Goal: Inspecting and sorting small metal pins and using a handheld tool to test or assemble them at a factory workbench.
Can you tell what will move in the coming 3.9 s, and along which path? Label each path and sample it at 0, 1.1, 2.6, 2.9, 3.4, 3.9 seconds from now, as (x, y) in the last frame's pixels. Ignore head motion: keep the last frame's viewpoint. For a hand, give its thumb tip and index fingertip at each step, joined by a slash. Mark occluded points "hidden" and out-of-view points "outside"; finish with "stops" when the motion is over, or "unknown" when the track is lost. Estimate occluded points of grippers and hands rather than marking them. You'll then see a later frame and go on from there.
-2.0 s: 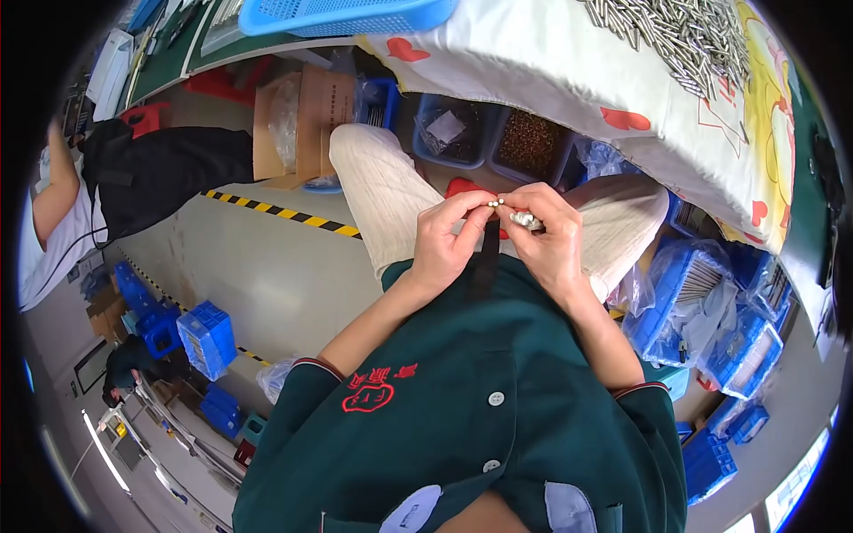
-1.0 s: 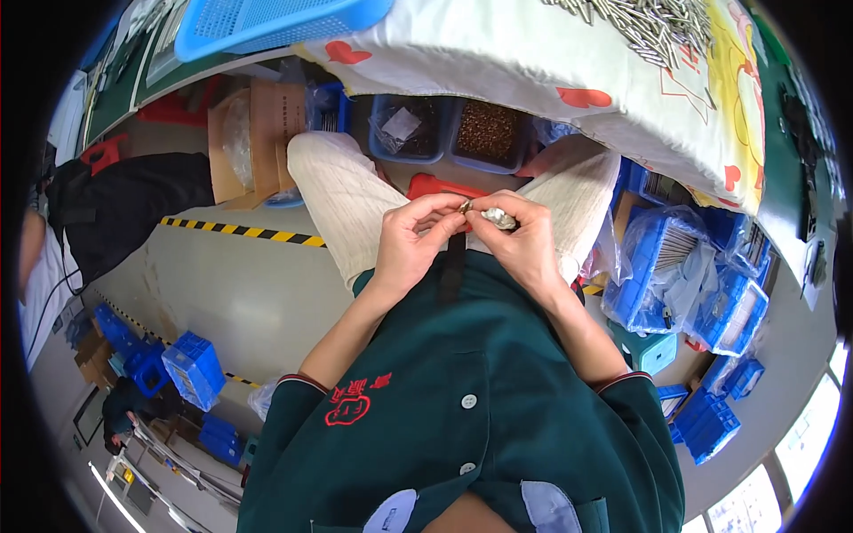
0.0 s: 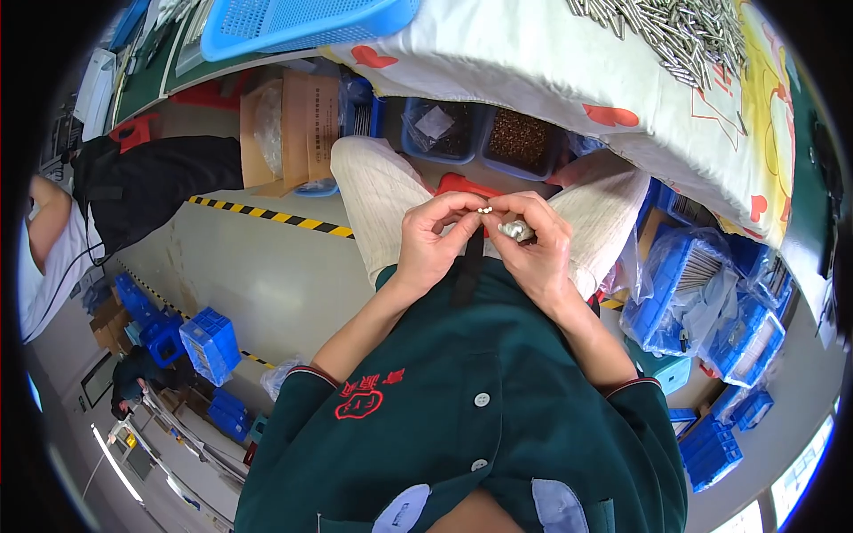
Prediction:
flat metal hand tool with tape-wrapped handle: (516, 231) (520, 202) (506, 217) (501, 213) (497, 219) (510, 191)
small bunch of metal pins: (485, 211) (482, 206) (492, 207) (489, 190) (484, 171) (471, 160)
left hand: (474, 218)/(479, 205) (478, 214)/(478, 187) (478, 211)/(504, 190) (482, 196)/(500, 188) (481, 181)/(491, 175) (469, 167)/(474, 155)
right hand: (488, 222)/(491, 206) (487, 206)/(486, 198) (490, 189)/(497, 207) (484, 172)/(484, 187) (478, 174)/(481, 186) (487, 156)/(481, 176)

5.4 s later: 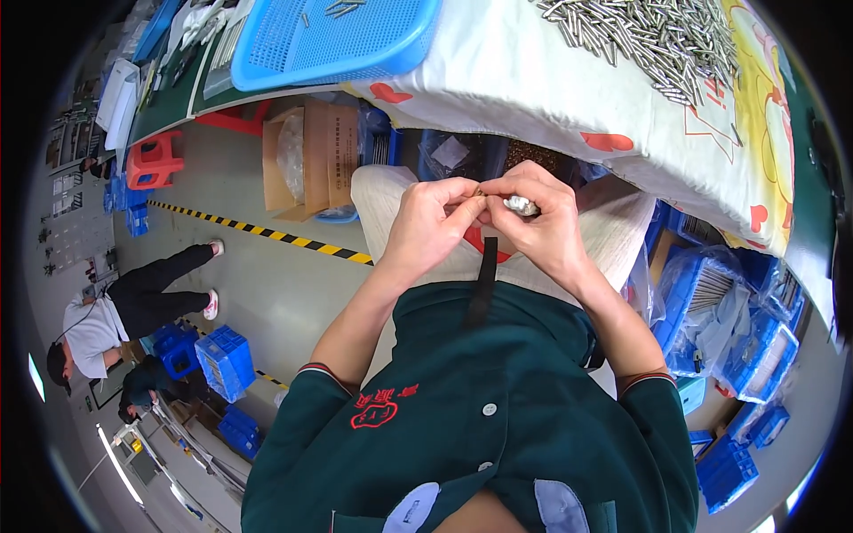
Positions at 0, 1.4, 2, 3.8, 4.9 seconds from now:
flat metal hand tool with tape-wrapped handle: (521, 207) (600, 79) (595, 95) (611, 60) (590, 42)
single metal pin: hidden (534, 75) (535, 90) (522, 91) (525, 95)
left hand: (480, 202)/(486, 198) (444, 26)/outside (541, 96)/(541, 80) (524, 83)/(528, 78) (524, 87)/(525, 80)
right hand: (490, 205)/(485, 189) (562, 68)/(567, 69) (560, 80)/(562, 80) (660, 21)/(631, 59) outside/(585, 44)

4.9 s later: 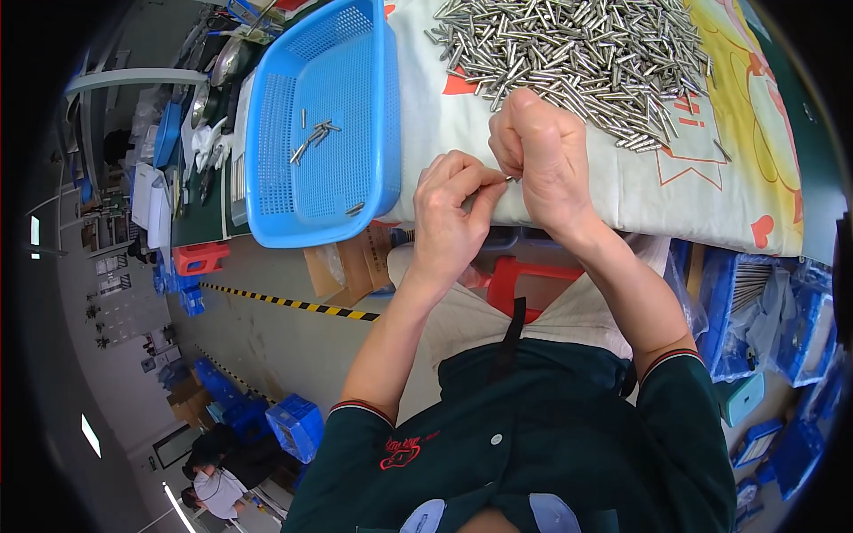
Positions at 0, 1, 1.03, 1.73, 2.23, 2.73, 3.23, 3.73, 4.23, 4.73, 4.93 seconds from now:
flat metal hand tool with tape-wrapped handle: (522, 157) (602, 156) (603, 158) (601, 163) (606, 153) (600, 157) (599, 160) (595, 163) (589, 154) (590, 158) (656, 184)
single metal pin: (507, 180) (485, 176) (482, 177) (502, 167) (498, 183) (377, 172) (295, 174) stops
left hand: (494, 190)/(492, 184) (477, 186)/(489, 170) (474, 186)/(489, 167) (485, 181)/(492, 164) (488, 221)/(481, 201) (278, 178)/(260, 168) (504, 129)/(499, 120) (502, 119)/(501, 110) (494, 112)/(495, 103) (491, 111)/(491, 107) (499, 112)/(496, 108)
right hand: (518, 92)/(522, 154) (654, 97)/(646, 145) (654, 99)/(647, 147) (656, 97)/(645, 149) (654, 91)/(647, 142) (650, 92)/(638, 147) (652, 96)/(637, 150) (635, 98)/(617, 148) (625, 83)/(606, 135) (629, 85)/(614, 140) (703, 110)/(685, 173)

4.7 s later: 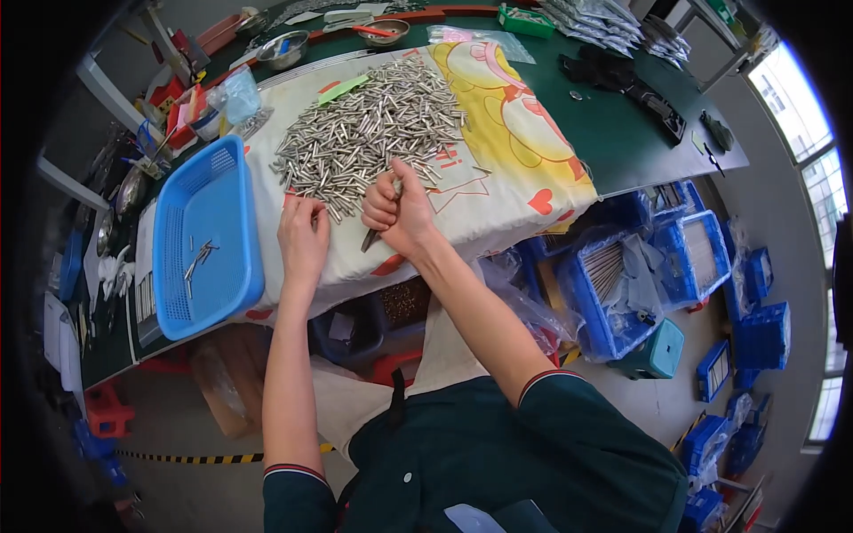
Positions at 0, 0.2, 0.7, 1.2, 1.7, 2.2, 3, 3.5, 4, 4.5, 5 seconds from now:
flat metal hand tool with tape-wrapped handle: (381, 217) (419, 208) (361, 208) (352, 223) (371, 230) (364, 220) (372, 229) (396, 298) (390, 312) (389, 314) (383, 311)
small bunch of metal pins: hidden hidden (320, 219) (319, 232) (338, 234) (338, 235) (353, 275) (364, 302) (362, 324) (359, 327) (361, 334)
left hand: (317, 213)/(317, 210) (322, 212)/(319, 209) (315, 227)/(312, 224) (312, 239)/(309, 235) (329, 237)/(324, 234) (328, 243)/(326, 237) (323, 241)/(324, 234) (360, 310)/(363, 304) (360, 332)/(360, 329) (363, 338)/(354, 326) (368, 341)/(356, 320)
right hand: (394, 159)/(393, 198) (432, 146)/(434, 190) (354, 216)/(352, 207) (353, 229)/(349, 221) (374, 233)/(361, 225) (365, 225)/(365, 216) (376, 234)/(369, 222) (371, 306)/(375, 303) (364, 326)/(368, 328) (364, 328)/(364, 330) (361, 331)/(360, 332)

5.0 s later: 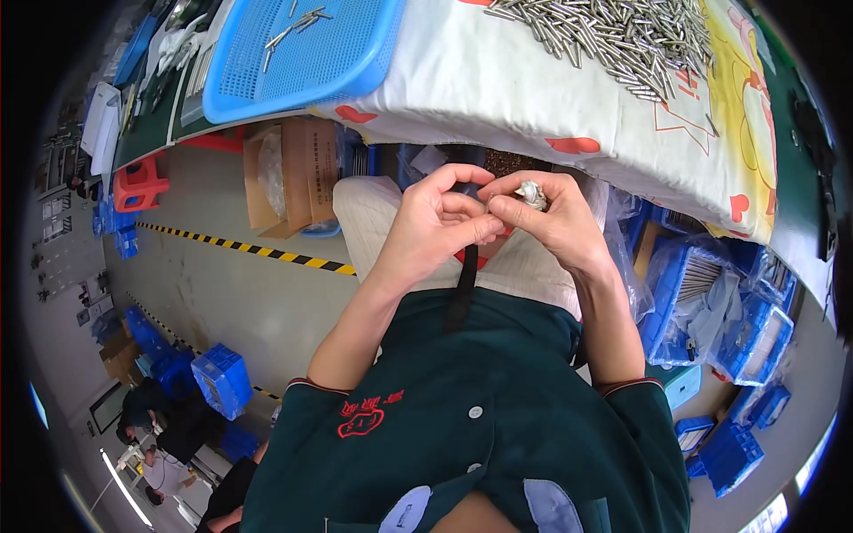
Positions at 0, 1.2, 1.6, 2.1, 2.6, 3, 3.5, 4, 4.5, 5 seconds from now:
flat metal hand tool with tape-wrapped handle: (532, 196) (505, 203) (504, 170) (468, 226) (465, 234) (472, 243) (525, 222) (608, 192) (663, 136) (608, 53)
small bunch of metal pins: (485, 205) hidden (486, 199) (483, 176) (478, 170) (479, 172) (476, 167) (292, 25) hidden hidden
left hand: (490, 220)/(485, 183) (473, 225)/(474, 177) (473, 220)/(467, 154) (473, 186)/(487, 164) (471, 180)/(481, 167) (474, 182)/(484, 173) (472, 174)/(486, 172) (283, 39)/(283, 20) (488, 36)/(500, 21) (489, 33)/(494, 21)
right hand: (491, 204)/(485, 203) (466, 212)/(484, 213) (466, 161)/(482, 200) (464, 148)/(474, 180) (455, 169)/(475, 187) (465, 162)/(482, 195) unknown

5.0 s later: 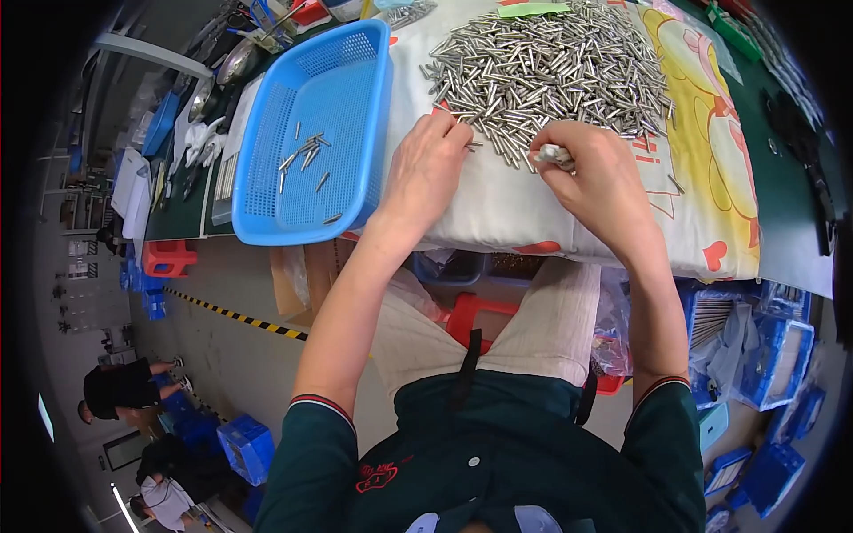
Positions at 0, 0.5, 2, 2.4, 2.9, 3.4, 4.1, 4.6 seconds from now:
flat metal hand tool with tape-wrapped handle: (554, 156) (512, 148) (539, 160) (539, 158) (539, 164) (536, 174) (539, 181) (549, 190)
small bunch of metal pins: (475, 145) (472, 157) (503, 191) (504, 197) (505, 193) (508, 188) (508, 187) (515, 190)
left hand: (459, 151)/(461, 140) (456, 167)/(457, 163) (487, 182)/(496, 179) (494, 185)/(501, 180) (501, 190)/(505, 176) (497, 180)/(501, 164) (489, 175)/(514, 174) (502, 191)/(526, 200)
right hand: (541, 161)/(540, 155) (506, 155)/(516, 148) (505, 180)/(503, 172) (510, 182)/(503, 174) (517, 182)/(503, 175) (513, 208)/(503, 168) (510, 206)/(506, 168) (517, 209)/(510, 168)

